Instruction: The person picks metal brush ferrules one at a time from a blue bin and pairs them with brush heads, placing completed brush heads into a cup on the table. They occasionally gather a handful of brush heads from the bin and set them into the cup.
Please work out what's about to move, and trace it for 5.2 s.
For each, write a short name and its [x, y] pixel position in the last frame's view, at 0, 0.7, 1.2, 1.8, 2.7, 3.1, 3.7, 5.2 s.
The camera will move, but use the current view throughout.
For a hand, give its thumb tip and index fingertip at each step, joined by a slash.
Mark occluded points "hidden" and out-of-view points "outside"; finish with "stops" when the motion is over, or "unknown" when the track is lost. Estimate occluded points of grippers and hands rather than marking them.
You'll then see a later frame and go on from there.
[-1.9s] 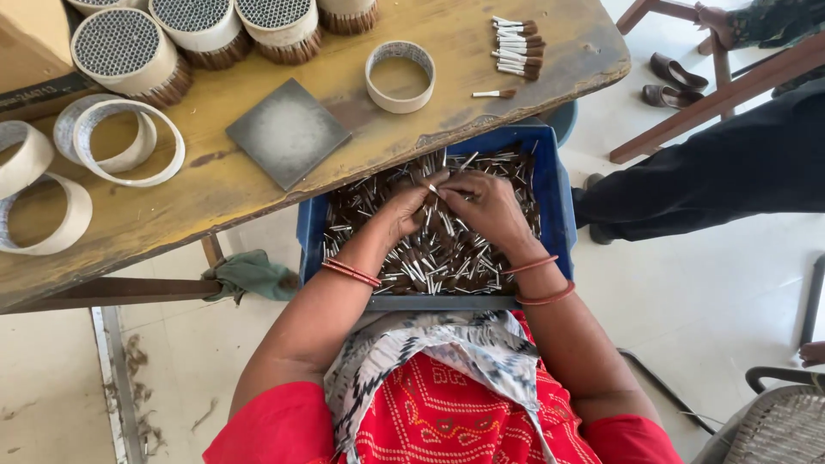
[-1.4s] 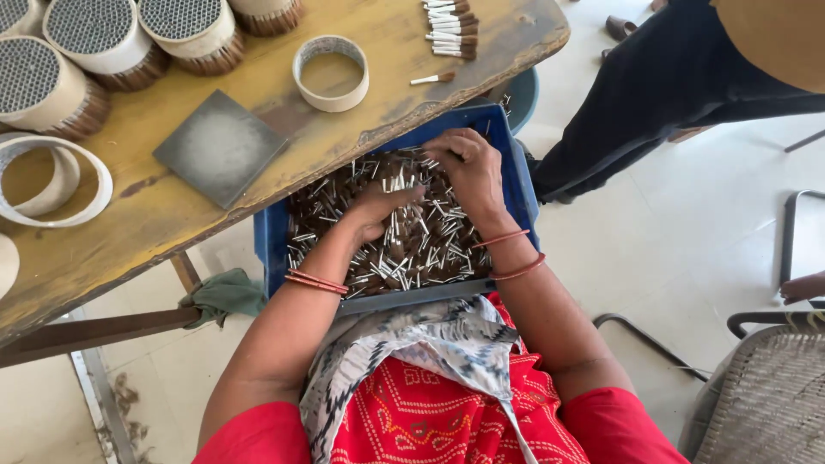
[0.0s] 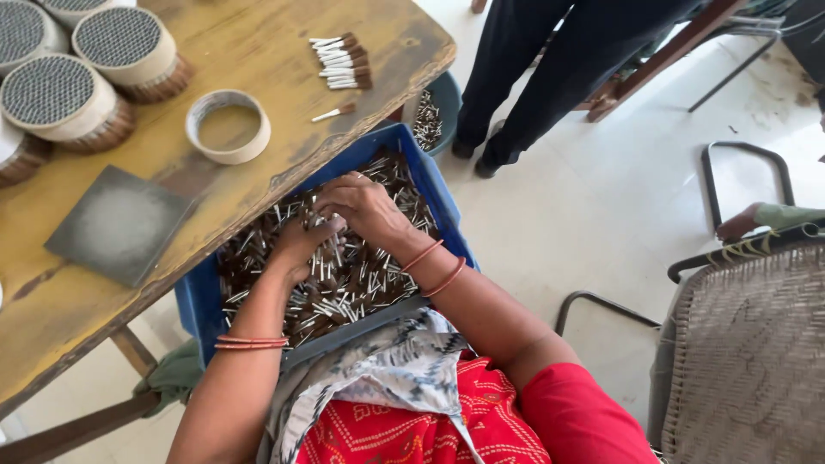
bunch of brown brush heads with metal ferrules: [326, 240] [325, 258] [317, 244] [319, 232] [312, 245] [296, 222] [305, 229] [312, 236]
left hand: [340, 228]/[337, 220] [336, 240]/[338, 221] [304, 200]/[324, 207] [337, 219]/[334, 209] [294, 200]/[314, 199] [288, 204]/[288, 203] [313, 203]/[316, 198] [320, 218]/[319, 213]
right hand: [328, 215]/[318, 208] [322, 231]/[312, 223] [331, 210]/[320, 200] [326, 200]/[317, 194] [332, 208]/[310, 198] [308, 257]/[278, 251] [304, 229]/[311, 211] [312, 224]/[303, 217]

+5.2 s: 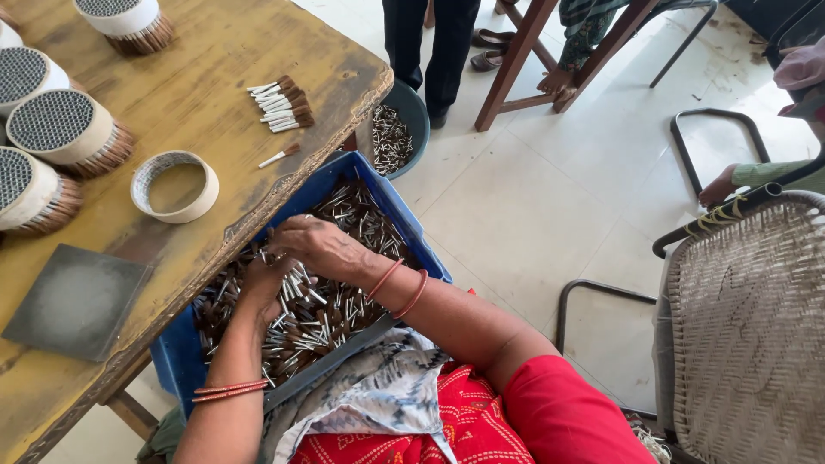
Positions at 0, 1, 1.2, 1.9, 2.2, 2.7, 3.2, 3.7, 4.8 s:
bunch of brown brush heads with metal ferrules: [290, 269] [287, 252] [291, 254] [298, 241] [287, 257] [283, 240] [265, 256] [289, 257] [279, 266]
left hand: [295, 251]/[294, 246] [275, 232]/[283, 229] [275, 228]/[291, 221] [313, 242]/[302, 229] [297, 235]/[302, 234] [281, 226]/[287, 225] [274, 234]/[282, 224] [296, 250]/[293, 236] [297, 254]/[291, 220]
right hand: [282, 259]/[273, 255] [291, 298]/[266, 298] [279, 261]/[267, 256] [281, 271]/[261, 262] [276, 259]/[267, 251] [284, 283]/[256, 284] [272, 283]/[266, 261] [293, 249]/[274, 242] [281, 299]/[253, 225]

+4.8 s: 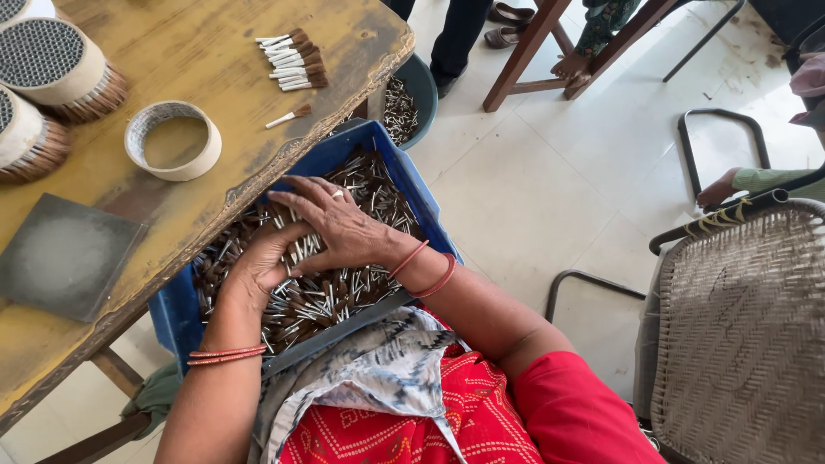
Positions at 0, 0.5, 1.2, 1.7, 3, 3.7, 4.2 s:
bunch of brown brush heads with metal ferrules: [294, 237] [306, 227] [290, 220] [301, 213] [303, 213] [306, 227] [307, 235]
left hand: [312, 227]/[307, 192] [321, 230]/[315, 208] [299, 201]/[306, 195] [321, 216]/[316, 200] [306, 197]/[307, 195] [298, 195]/[323, 201] [342, 242]/[350, 218]
right hand: [295, 272]/[271, 193] [312, 222]/[297, 206] [296, 235]/[285, 226] [303, 216]/[299, 207] [312, 218]/[305, 208] [316, 245]/[295, 232] [304, 269]/[267, 214]

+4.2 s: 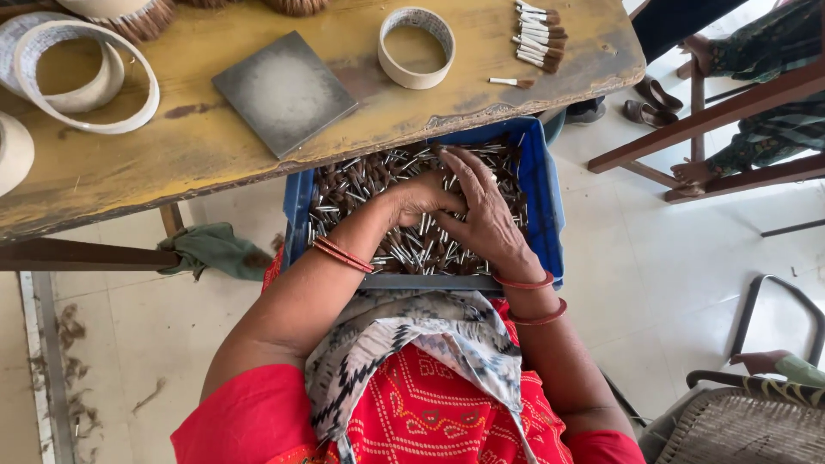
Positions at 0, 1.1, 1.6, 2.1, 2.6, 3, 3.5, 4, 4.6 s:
bunch of brown brush heads with metal ferrules: [446, 188] [454, 192] [452, 166] [439, 162] [448, 187] [468, 191] [462, 179] [450, 168] [461, 175]
left hand: [463, 211]/[475, 194] [473, 190]/[480, 169] [466, 189]/[468, 171] [457, 157]/[452, 132] [465, 201]/[465, 178] [477, 201]/[483, 141] [455, 187]/[468, 150] [461, 184]/[459, 173] [468, 192]/[468, 165]
right hand: [437, 216]/[444, 152] [434, 217]/[454, 147] [467, 185]/[466, 170] [447, 199]/[458, 168] [443, 216]/[444, 160] [471, 177]/[472, 167] [454, 184]/[468, 151] [450, 194]/[448, 179] [466, 182]/[469, 161]

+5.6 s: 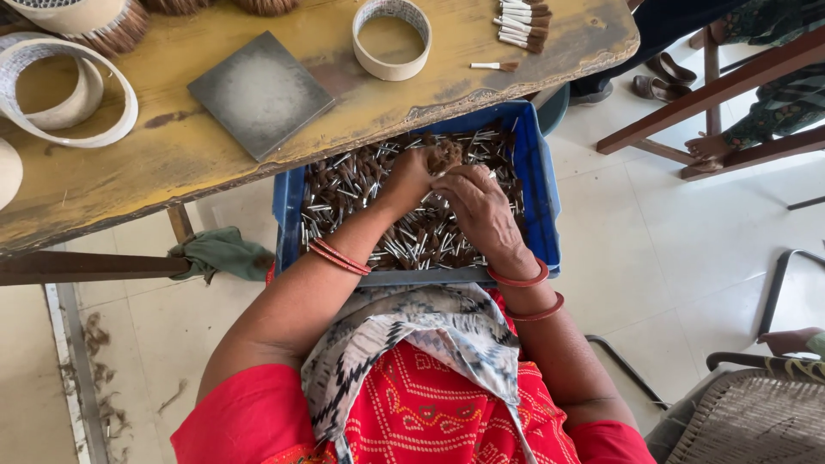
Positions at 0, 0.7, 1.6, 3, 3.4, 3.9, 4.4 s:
bunch of brown brush heads with metal ferrules: [442, 160] [443, 181] [457, 175] [444, 180] [456, 177] [461, 184] [463, 185]
left hand: [451, 174]/[447, 172] [456, 204]/[468, 175] [472, 195]/[478, 160] [460, 201]/[465, 173] [466, 194]/[469, 137] [468, 206]/[477, 132] [471, 209]/[479, 133]
right hand: [441, 195]/[437, 183] [425, 214]/[436, 146] [489, 159]/[488, 157] [430, 213]/[433, 145] [463, 171]/[462, 164] [467, 166]/[467, 162] [473, 166]/[470, 158]

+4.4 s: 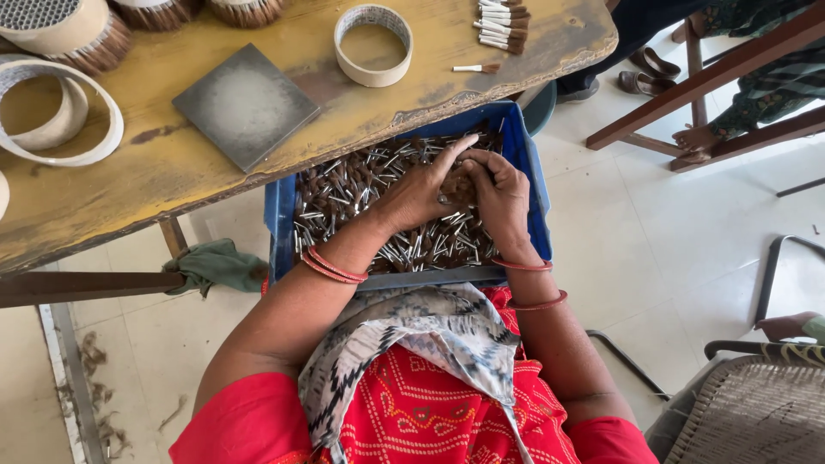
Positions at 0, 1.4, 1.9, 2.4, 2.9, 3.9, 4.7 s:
bunch of brown brush heads with metal ferrules: [458, 184] [439, 179] [448, 165] [439, 152] [441, 177] [502, 170] [394, 45]
left hand: [467, 207]/[473, 132] [458, 193]/[468, 172] [453, 184]/[453, 151] [460, 171]/[452, 153] [458, 202]/[466, 172] [463, 230]/[482, 196] [457, 249]/[451, 230]
right hand: [467, 164]/[465, 157] [422, 212]/[430, 141] [449, 177]/[458, 146] [483, 155]/[489, 153] [422, 214]/[431, 146] [510, 126]/[497, 132] outside

